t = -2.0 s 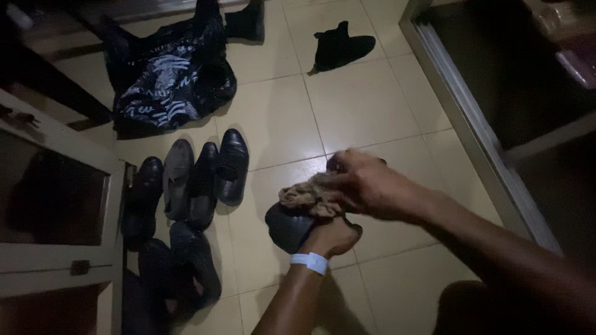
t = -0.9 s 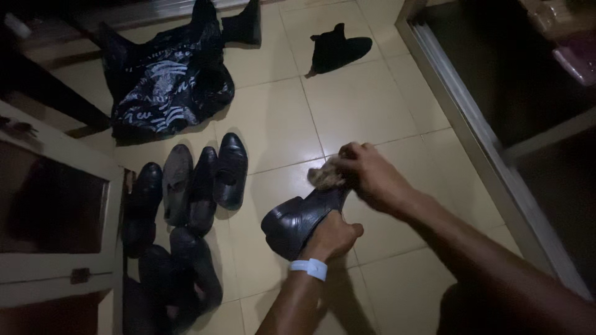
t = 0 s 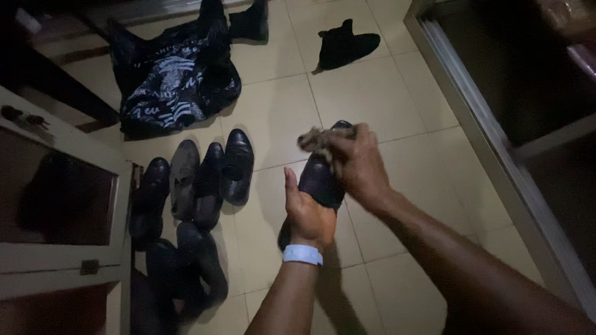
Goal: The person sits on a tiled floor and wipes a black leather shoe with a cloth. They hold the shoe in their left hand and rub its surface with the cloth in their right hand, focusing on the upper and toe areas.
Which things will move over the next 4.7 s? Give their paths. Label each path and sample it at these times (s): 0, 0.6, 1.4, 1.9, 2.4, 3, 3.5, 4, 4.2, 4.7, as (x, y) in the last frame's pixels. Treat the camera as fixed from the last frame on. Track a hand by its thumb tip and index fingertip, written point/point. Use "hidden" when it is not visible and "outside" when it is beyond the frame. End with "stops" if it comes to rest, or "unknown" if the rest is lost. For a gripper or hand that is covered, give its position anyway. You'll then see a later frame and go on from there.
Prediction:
black leather shoe: (320, 184) (321, 182) (293, 171) (293, 173) (314, 175) (320, 185) (315, 203) (323, 210) (321, 214) (326, 204)
brown cloth rag: (324, 141) (329, 125) (325, 211) (320, 211) (313, 176) (304, 178) (313, 207) (297, 220) (323, 190) (334, 169)
left hand: (285, 174)/(320, 158) (276, 170)/(324, 151) (247, 180)/(265, 164) (250, 182)/(279, 167) (272, 178)/(306, 168) (290, 176)/(321, 163) (355, 217)/(338, 198) (363, 235)/(349, 228) (361, 240)/(348, 235) (363, 232)/(348, 230)
right hand: (326, 153)/(317, 135) (334, 133)/(331, 118) (332, 208)/(329, 192) (327, 210)/(325, 202) (322, 187)/(311, 170) (313, 189)/(305, 173) (329, 195)/(306, 194) (320, 218)/(295, 212) (343, 197)/(319, 182) (347, 175)/(333, 160)

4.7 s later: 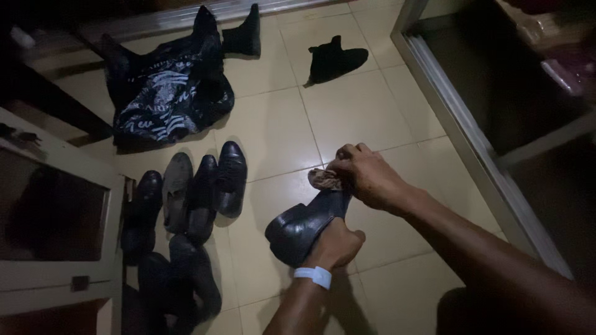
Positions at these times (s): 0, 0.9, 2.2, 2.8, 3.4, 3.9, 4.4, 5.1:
black leather shoe: (319, 212) (310, 203) (298, 186) (298, 186) (312, 184) (324, 199) (310, 210) (315, 216)
brown cloth rag: (326, 178) (330, 153) (322, 195) (326, 238) (314, 196) (324, 172) (324, 181) (323, 187)
left hand: (356, 239)/(341, 237) (350, 227)/(339, 241) (261, 188)/(288, 169) (260, 189)/(291, 169) (278, 181)/(319, 168) (300, 188)/(326, 175) (351, 226)/(337, 222) (351, 238)/(340, 225)
right hand: (338, 183)/(324, 169) (342, 159)/(338, 146) (330, 201)/(324, 206) (328, 224)/(324, 236) (330, 215)/(311, 190) (328, 193)/(319, 176) (336, 179)/(322, 176) (338, 195)/(322, 180)

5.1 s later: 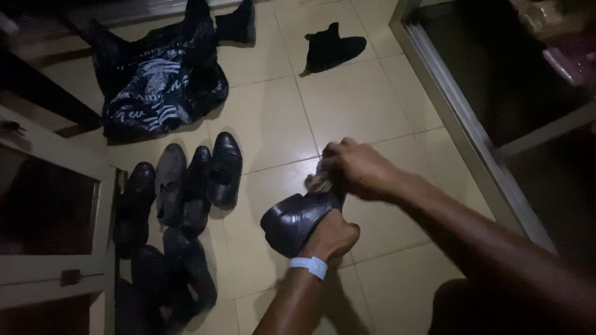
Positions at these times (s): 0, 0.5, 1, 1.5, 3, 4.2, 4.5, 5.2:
black leather shoe: (313, 207) (315, 203) (309, 205) (309, 207) (309, 192) (304, 170) (313, 185) (317, 190)
brown cloth rag: (321, 177) (330, 165) (319, 171) (304, 189) (331, 139) (334, 177) (322, 155) (330, 147)
left hand: (349, 229)/(338, 216) (349, 231)/(341, 229) (345, 228)/(337, 227) (353, 222)/(334, 201) (348, 207)/(342, 223) (292, 166)/(308, 153) (296, 173)/(321, 159) (299, 167)/(326, 149)
right hand: (337, 185)/(320, 170) (345, 174)/(328, 157) (327, 174)/(312, 159) (324, 193)/(299, 176) (338, 153)/(334, 139) (344, 185)/(344, 177) (310, 174)/(307, 159) (325, 159)/(324, 144)

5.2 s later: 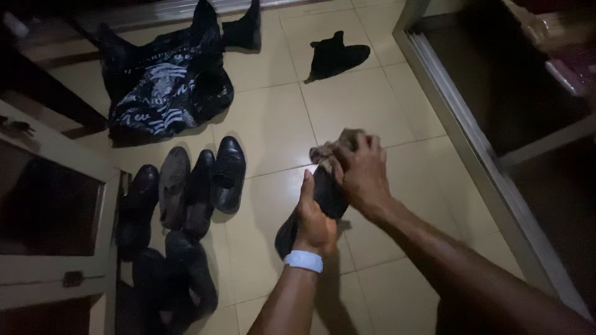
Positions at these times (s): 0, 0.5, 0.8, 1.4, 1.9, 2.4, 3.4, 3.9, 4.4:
black leather shoe: (322, 194) (309, 208) (312, 213) (317, 211) (313, 211) (318, 204) (313, 193) (324, 186) (315, 179)
brown cloth rag: (335, 152) (318, 190) (313, 200) (322, 186) (316, 185) (338, 164) (347, 141) (345, 134) (337, 135)
left hand: (305, 171)/(332, 153) (355, 224)/(349, 219) (360, 230)/(344, 214) (362, 235)/(345, 219) (357, 234)/(346, 212) (358, 232)/(341, 226) (346, 206)/(349, 201) (298, 170)/(327, 156) (280, 170)/(317, 156)
right hand: (330, 163)/(329, 148) (324, 193)/(314, 177) (323, 202)/(315, 193) (333, 196)/(320, 181) (335, 198)/(325, 178) (335, 167)/(336, 155) (346, 146)/(344, 135) (339, 141)/(340, 130) (343, 134)/(349, 129)

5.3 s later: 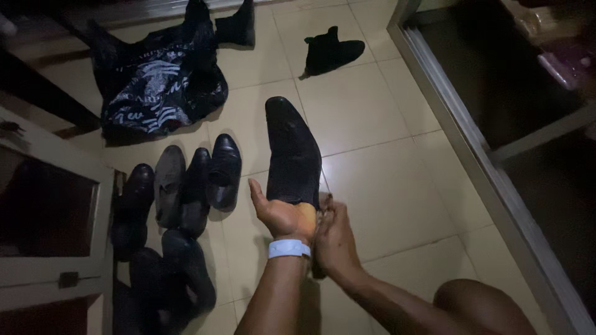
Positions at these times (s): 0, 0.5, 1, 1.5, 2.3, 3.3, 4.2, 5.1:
black leather shoe: (294, 167) (305, 173) (312, 187) (302, 198) (310, 211) (307, 206) (302, 207) (311, 198)
brown cloth rag: (322, 223) (327, 148) (326, 154) (319, 163) (323, 183) (318, 173) (295, 195) (303, 190)
left hand: (249, 180)/(276, 159) (269, 173)/(307, 158) (283, 171)/(324, 157) (320, 182)/(335, 182) (361, 241)/(340, 231) (354, 227)/(340, 224) (352, 218)/(347, 193) (361, 198)/(359, 189)
right hand: (328, 208)/(329, 204) (322, 160)/(327, 152) (315, 168)/(321, 155) (306, 186)/(305, 165) (326, 185)/(318, 177) (316, 169)/(315, 163) (299, 205)/(292, 191) (313, 197)/(305, 183)

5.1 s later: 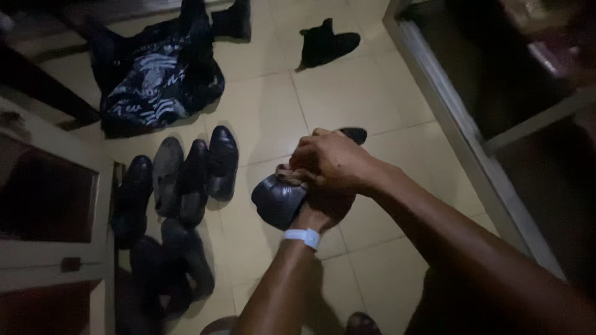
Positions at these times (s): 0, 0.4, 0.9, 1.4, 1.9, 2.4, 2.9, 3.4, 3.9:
black leather shoe: (304, 184) (298, 186) (291, 189) (292, 189) (292, 184) (290, 179) (292, 185) stops
brown cloth rag: (294, 174) (297, 169) (285, 175) (280, 180) (283, 171) (289, 157) (294, 154) (304, 139) (308, 146)
left hand: (352, 184)/(351, 176) (347, 195)/(330, 178) (338, 190)/(340, 177) (339, 194)/(338, 185) (342, 189)/(332, 176) (338, 186)/(322, 173) (334, 200)/(328, 188) (331, 196)/(325, 201) (326, 199)/(316, 204)
right hand: (303, 181)/(297, 168) (292, 171)/(294, 158) (285, 181)/(280, 160) (291, 183)/(279, 160) (289, 172)/(288, 162) (291, 158)/(287, 146) (295, 154)/(297, 149) (303, 135)/(299, 136) (305, 141)/(307, 141)

